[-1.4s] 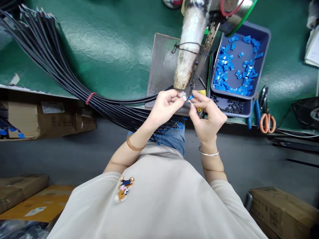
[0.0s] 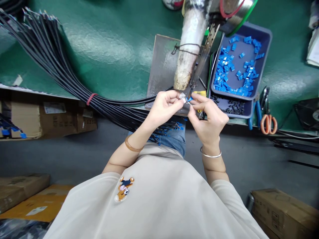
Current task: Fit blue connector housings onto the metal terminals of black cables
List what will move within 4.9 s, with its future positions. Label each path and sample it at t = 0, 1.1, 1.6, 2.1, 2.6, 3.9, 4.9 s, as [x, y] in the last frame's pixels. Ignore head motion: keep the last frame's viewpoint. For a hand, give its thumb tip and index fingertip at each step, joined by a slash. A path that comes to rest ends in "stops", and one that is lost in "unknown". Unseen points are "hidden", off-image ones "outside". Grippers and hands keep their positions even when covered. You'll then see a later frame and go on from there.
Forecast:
black cable with stripped wire ends: [185, 99] [185, 101] [185, 108] [184, 106] [185, 104] stops
small blue connector housing: [190, 100] [190, 102] [191, 109] [187, 107] [190, 103] [191, 101] [190, 104]
thin silver solder wire: [189, 104] [191, 106] [232, 115] [187, 113] [192, 108] [191, 105] [192, 108]
left hand: [194, 100]/[186, 104] [191, 106]/[184, 108] [187, 109]/[184, 114] [189, 109]/[182, 113] [187, 106]/[185, 109] [191, 103]/[183, 107] [188, 106]/[185, 110]
right hand: [193, 108]/[191, 111] [193, 109]/[191, 112] [223, 115]/[229, 110] [190, 117]/[190, 119] [193, 112]/[193, 113] [192, 108]/[191, 109] [192, 112]/[193, 115]

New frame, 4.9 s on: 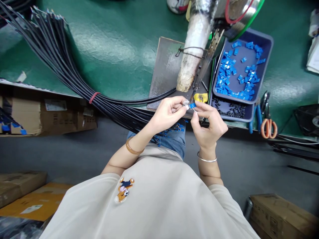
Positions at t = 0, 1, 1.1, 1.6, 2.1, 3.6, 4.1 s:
black cable with stripped wire ends: hidden [168, 92] [170, 98] [189, 125] [177, 111] [185, 116] [184, 117]
thin silver solder wire: [194, 110] [236, 86] [240, 83] [237, 74] [237, 74] [202, 98] [203, 93]
left hand: [190, 107]/[186, 112] [167, 101]/[169, 100] [167, 108]/[170, 106] [189, 130]/[187, 130] [180, 115]/[176, 114] [190, 120]/[182, 117] [188, 121]/[182, 119]
right hand: [194, 114]/[194, 116] [282, 128]/[264, 122] [267, 118]/[252, 119] [218, 104]/[218, 104] [220, 105]/[220, 105] [189, 115]/[190, 117] [193, 117]/[192, 115]

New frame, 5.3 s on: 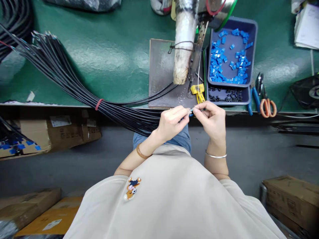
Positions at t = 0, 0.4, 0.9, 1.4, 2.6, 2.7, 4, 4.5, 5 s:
black cable with stripped wire ends: [189, 111] [186, 105] [190, 105] [190, 106] [201, 130] [194, 147] [188, 104] stops
small blue connector housing: hidden hidden hidden hidden hidden hidden [199, 105] [190, 104] [197, 101]
thin silver solder wire: [198, 83] [196, 87] hidden hidden [223, 97] [228, 64] hidden hidden hidden
left hand: [188, 114]/[190, 118] [187, 109]/[186, 107] [193, 108]/[190, 109] [191, 110]/[190, 112] [197, 130]/[196, 135] [191, 149]/[186, 154] [192, 105]/[186, 107] [192, 110]/[186, 110] [189, 109]/[184, 108]
right hand: [194, 109]/[194, 112] [199, 103]/[199, 105] [196, 106]/[196, 104] [195, 104]/[193, 106] [232, 105]/[238, 105] [243, 92]/[247, 95] [201, 107]/[202, 109] [191, 110]/[192, 109] [196, 108]/[196, 106]

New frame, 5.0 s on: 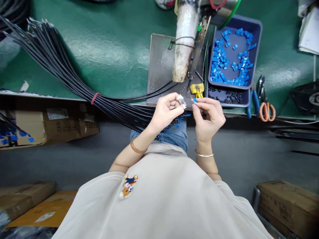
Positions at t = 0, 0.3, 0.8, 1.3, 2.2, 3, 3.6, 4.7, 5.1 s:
black cable with stripped wire ends: [184, 103] [184, 100] [183, 96] [184, 93] [184, 92] [184, 92] [183, 92] [183, 94] [183, 96]
small blue connector housing: [195, 100] [189, 101] [188, 96] [188, 93] [188, 92] [188, 93] [188, 93] [187, 95] [189, 96]
left hand: [186, 108]/[182, 107] [187, 104]/[183, 104] [188, 99]/[182, 103] [188, 96]/[185, 98] [188, 96]/[184, 97] [188, 96]/[183, 97] [185, 97]/[182, 98] [185, 99]/[182, 98] [185, 102]/[183, 100]

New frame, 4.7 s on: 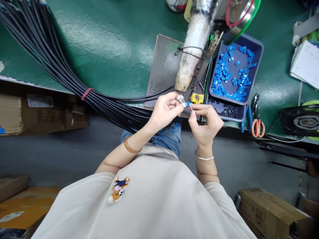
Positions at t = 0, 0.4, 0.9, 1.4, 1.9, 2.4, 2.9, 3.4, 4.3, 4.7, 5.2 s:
left hand: [185, 108]/[182, 106] [185, 110]/[183, 109] [186, 112]/[183, 112] [187, 113]/[183, 112] [186, 108]/[185, 106] [185, 106]/[184, 104] [185, 108]/[183, 107] [186, 115]/[184, 114] [185, 110]/[183, 109] [185, 107]/[185, 105] [185, 106]/[184, 105]
right hand: [192, 113]/[193, 116] [189, 116]/[187, 118] [191, 112]/[189, 114] [191, 112]/[189, 114] [192, 111]/[192, 114] [192, 109]/[191, 113] stops

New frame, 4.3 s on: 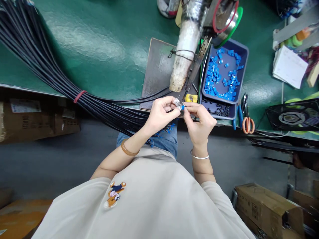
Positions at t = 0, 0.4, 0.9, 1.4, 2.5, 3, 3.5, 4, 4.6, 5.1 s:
black cable with stripped wire ends: [179, 105] [180, 102] [179, 101] [180, 101] [181, 134] [169, 117] [181, 119] [178, 117] [178, 115] [177, 115]
small blue connector housing: [183, 107] [185, 103] [185, 103] [186, 102] [190, 138] [175, 112] [188, 117] [182, 116] [184, 114] [181, 114]
thin silver solder wire: hidden [185, 106] [183, 106] hidden [218, 116] [175, 120] hidden hidden hidden hidden
left hand: [180, 111]/[179, 109] [181, 107]/[180, 106] [180, 107]/[179, 105] [182, 107]/[181, 105] [178, 137]/[176, 137] [171, 124]/[171, 120] [178, 122]/[181, 118] [180, 120]/[173, 130] [180, 118]/[176, 124] [179, 119]/[177, 123]
right hand: [187, 110]/[184, 111] [187, 109]/[186, 112] [186, 109]/[185, 112] [186, 108]/[185, 110] [256, 117]/[249, 121] [181, 116]/[182, 116] [189, 115]/[192, 117] [184, 116]/[183, 115] [186, 118]/[184, 110] [184, 117]/[180, 112]

